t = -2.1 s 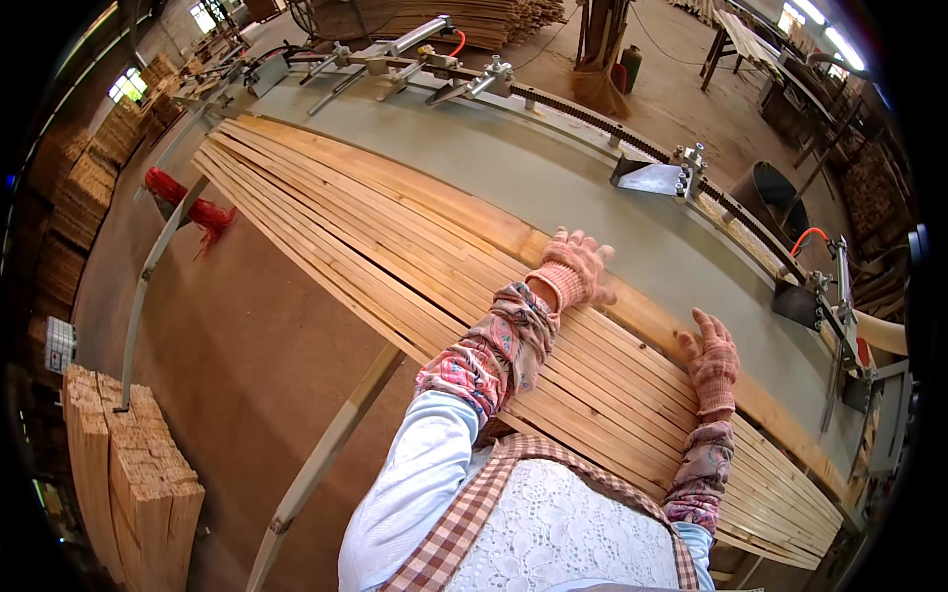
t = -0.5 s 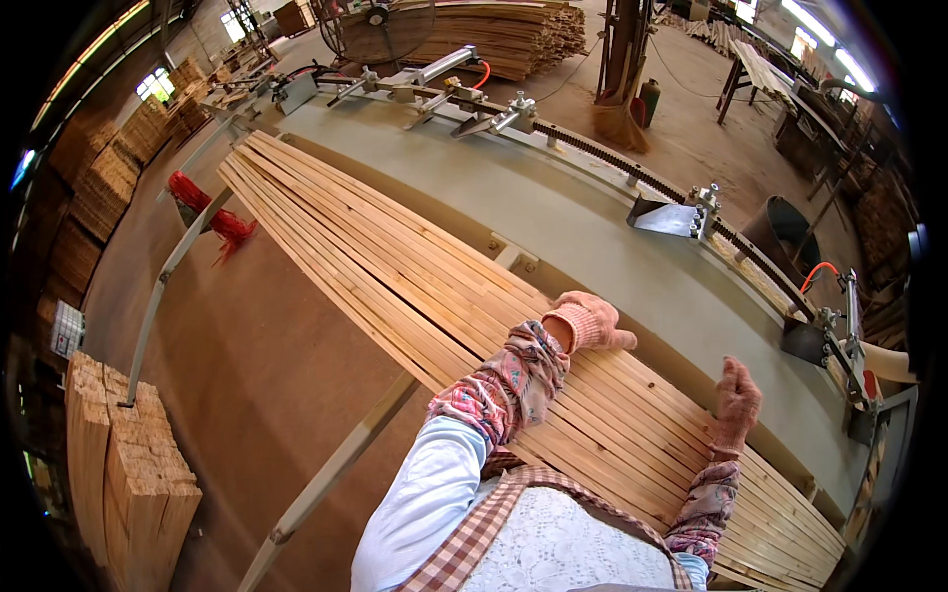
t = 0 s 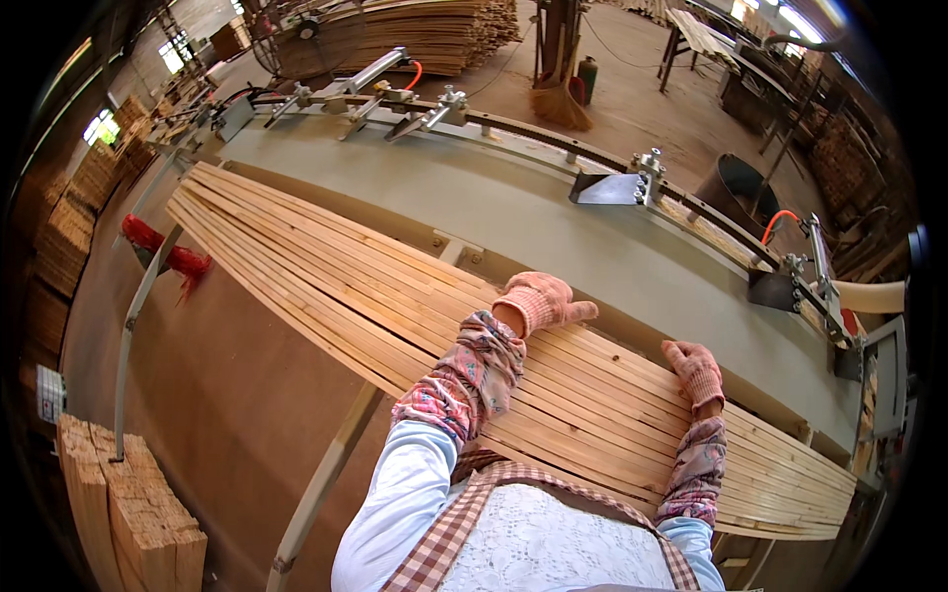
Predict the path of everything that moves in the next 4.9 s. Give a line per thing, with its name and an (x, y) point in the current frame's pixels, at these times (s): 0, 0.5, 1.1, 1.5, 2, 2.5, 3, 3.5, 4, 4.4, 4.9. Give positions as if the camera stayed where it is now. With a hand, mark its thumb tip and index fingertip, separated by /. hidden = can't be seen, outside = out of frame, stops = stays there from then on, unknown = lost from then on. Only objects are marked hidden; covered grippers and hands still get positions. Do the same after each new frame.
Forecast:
left hand: (589, 309)/(555, 309) (580, 310)/(556, 308) (565, 313)/(545, 303) (548, 305)/(541, 298) (562, 297)/(542, 295) (542, 295)/(549, 286) (611, 350)/(622, 328) (663, 528)/(683, 512) outside outside outside
right hand: (667, 344)/(671, 350) (665, 344)/(668, 346) (662, 344)/(662, 349) (656, 340)/(652, 347) (657, 338)/(654, 349) (653, 337)/(650, 340) (708, 523)/(714, 508) outside outside outside outside

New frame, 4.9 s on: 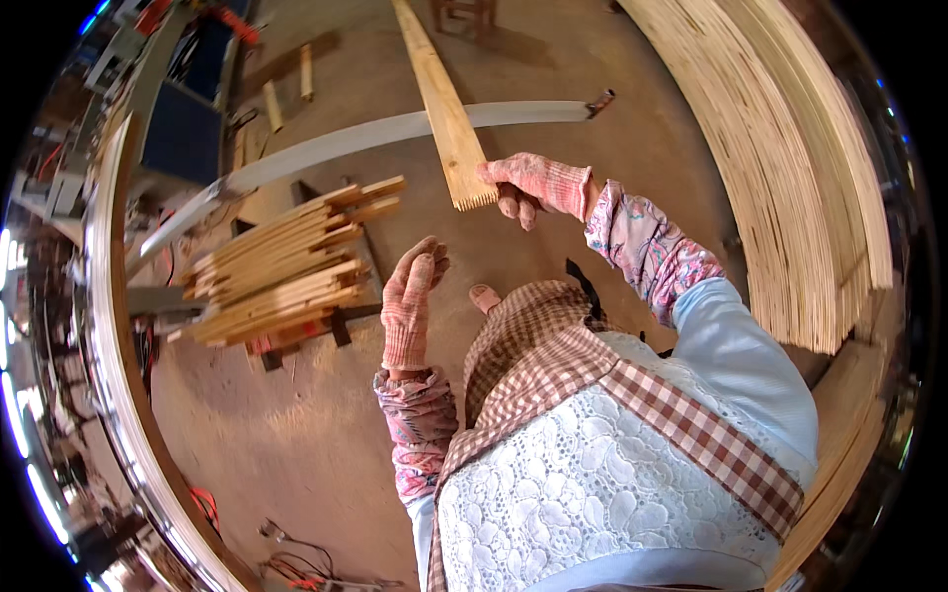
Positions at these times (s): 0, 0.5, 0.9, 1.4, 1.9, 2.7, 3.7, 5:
finger-jointed wooden plank: (437, 89) (394, 153) (384, 155) (418, 194) (445, 208) (483, 179) (487, 154) (402, 128)
left hand: (422, 262)/(431, 247) (354, 396)/(341, 346) (413, 387)/(319, 356) (395, 297)/(336, 286) (435, 204)/(384, 201) (469, 315)/(388, 275) (492, 319)/(451, 308) (423, 203)/(369, 200)
right hand: (481, 171)/(493, 196) (421, 333)/(440, 367) (439, 261)/(453, 285) (410, 70)/(414, 83) (421, 106)/(406, 94) (403, 83)/(419, 78) (394, 77)/(404, 70) (400, 133)/(408, 142)

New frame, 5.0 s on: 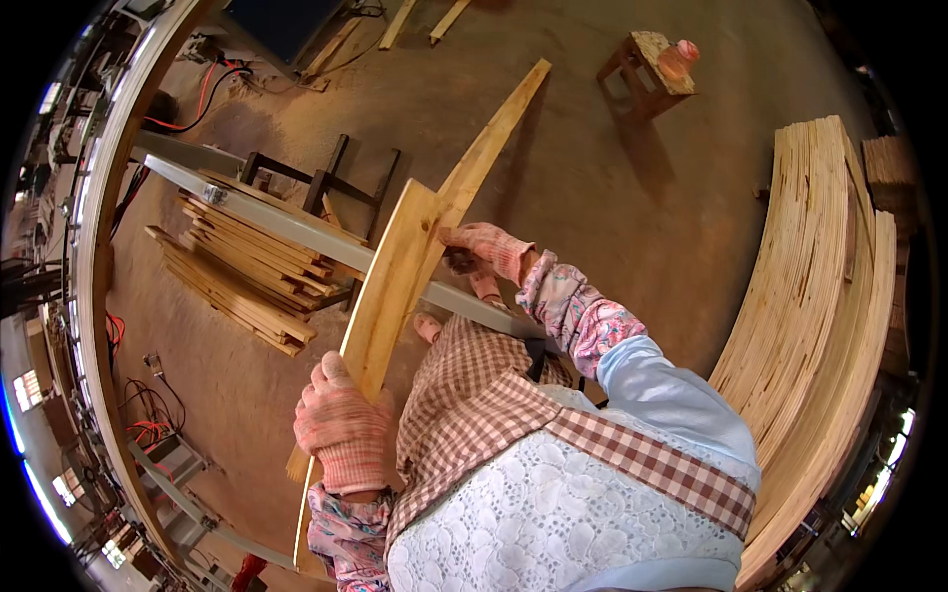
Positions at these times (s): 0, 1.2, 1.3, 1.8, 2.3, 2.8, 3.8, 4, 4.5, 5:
finger-jointed wooden plank: (471, 175) (504, 172) (509, 171) (503, 135) (488, 114) (486, 168) (509, 168) (520, 172) (533, 145) (509, 164)
bunch of short wooden plank pieces: (378, 318) (404, 364) (391, 389) (297, 426) (400, 290) (377, 353) (394, 369) (406, 363) (393, 348) (398, 363)
left hand: (380, 394)/(335, 364) (389, 414)/(377, 404) (372, 438)/(358, 427) (335, 501)/(310, 499) (411, 378)/(364, 362) (381, 433)/(333, 406) (383, 427)/(357, 406) (382, 425)/(367, 410) (382, 389)/(363, 377) (388, 355)/(366, 339)
right hand: (442, 232)/(444, 244) (520, 76)/(540, 99) (534, 99)/(548, 102) (510, 114)/(508, 126) (450, 213)/(448, 209) (529, 70)/(538, 99) (548, 74)/(560, 104) (556, 91)/(557, 124) (555, 99)/(550, 113) (528, 113)/(524, 133)

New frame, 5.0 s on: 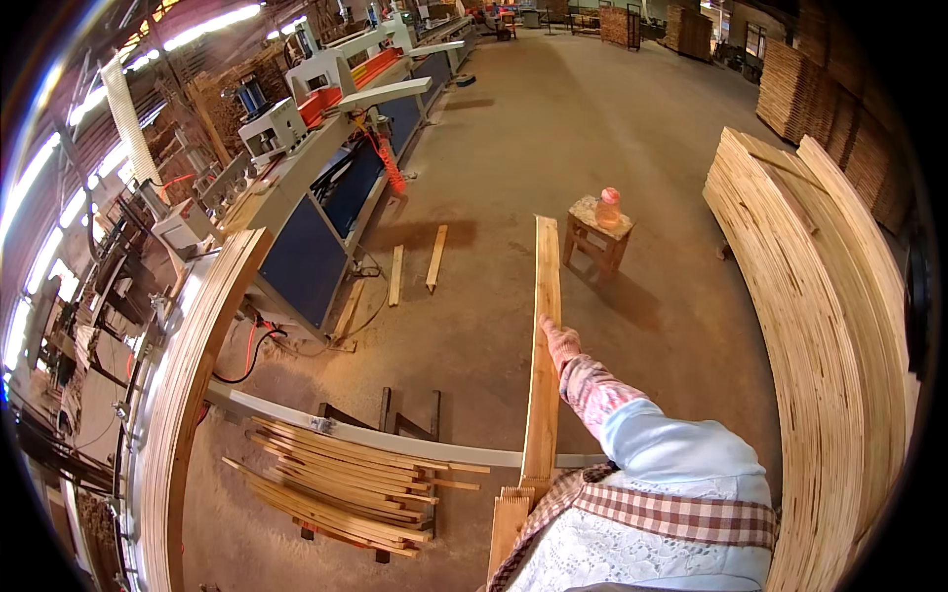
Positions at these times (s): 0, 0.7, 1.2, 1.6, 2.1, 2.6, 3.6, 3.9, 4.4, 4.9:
finger-jointed wooden plank: (545, 355) (483, 244) (418, 198) (375, 318) (388, 422) (359, 481) (375, 481) (341, 489) (285, 511) (307, 511)
bunch of short wooden plank pieces: (508, 540) (409, 550) (359, 553) (277, 523) (365, 490) (359, 503) (363, 526) (327, 540) (286, 550) (308, 538)
left hand: (497, 536)/(473, 530) (450, 571)/(418, 572) outside (314, 535)/(315, 517) (344, 479)/(359, 460) (341, 496)/(351, 480) (329, 518)/(334, 501) (310, 534)/(323, 517) (266, 542)/(278, 527) (278, 529)/(287, 508)
right hand: (544, 313)/(546, 330) (547, 123)/(501, 127) outside (289, 164)/(285, 166) (284, 396)/(276, 379) (289, 476)/(286, 443) (312, 460)/(312, 468) (312, 457)/(315, 478) (273, 501)/(268, 493) (269, 503)/(258, 485)

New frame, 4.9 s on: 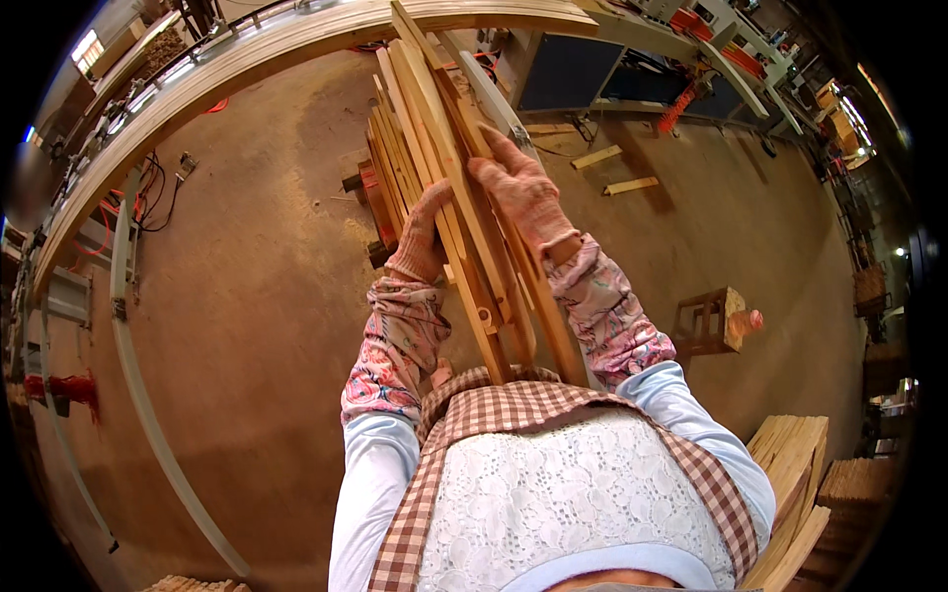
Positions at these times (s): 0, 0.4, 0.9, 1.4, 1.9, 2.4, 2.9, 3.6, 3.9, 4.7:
finger-jointed wooden plank: (489, 200) (486, 232) (518, 238) (522, 222) (503, 195) (515, 220) (533, 230) (495, 173) (406, 207) (355, 221)
bunch of short wooden plank pieces: (452, 215) (460, 239) (467, 240) (471, 224) (457, 207) (482, 234) (486, 241) (467, 228) (426, 255) (343, 250)
left hand: (444, 182)/(461, 179) (453, 198)/(467, 197) (452, 189)/(466, 184) (463, 158)/(474, 154) (455, 172)/(463, 172) (450, 157)/(468, 168) (448, 164)/(461, 166) (426, 182)/(453, 167) (391, 225)/(427, 198) (337, 251)/(372, 220)
right hand: (477, 160)/(475, 140) (459, 210)/(475, 173) (508, 172)/(497, 174) (514, 147)/(499, 148) (502, 171)/(488, 170) (479, 181)/(479, 175) (489, 191)/(485, 167) (508, 190)/(511, 180) (451, 257)/(452, 220) (413, 302)/(410, 251)

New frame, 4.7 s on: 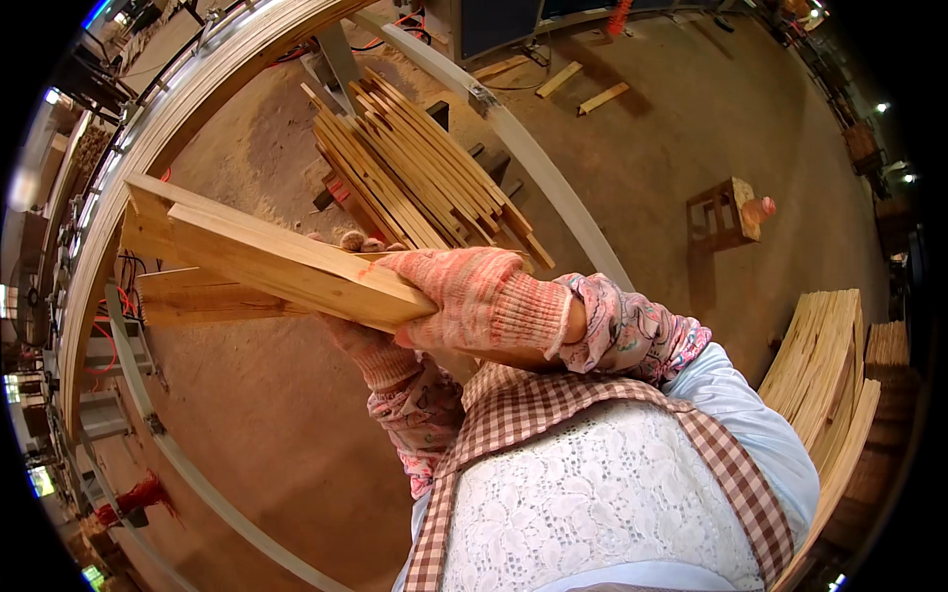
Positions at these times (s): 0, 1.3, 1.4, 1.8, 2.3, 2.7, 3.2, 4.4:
finger-jointed wooden plank: (304, 269) (478, 200) (483, 185) hidden hidden hidden hidden hidden
bunch of short wooden plank pieces: (311, 296) (323, 267) (322, 250) (336, 202) (408, 147) (383, 174) (381, 176) (349, 223)
left hand: (304, 302)/(331, 248) (259, 247)/(273, 247) (258, 229)/(280, 224) (289, 174)/(314, 181) (360, 173)/(343, 178) (383, 196)/(359, 208) (397, 193)/(364, 201) (360, 234)/(339, 242)
right hand: (404, 336)/(380, 276) (457, 164)/(454, 160) (466, 154)/(460, 154) (477, 106)/(469, 82) (447, 181)/(451, 155) (415, 204)/(434, 178) (409, 194)/(433, 177) (362, 230)/(368, 211)

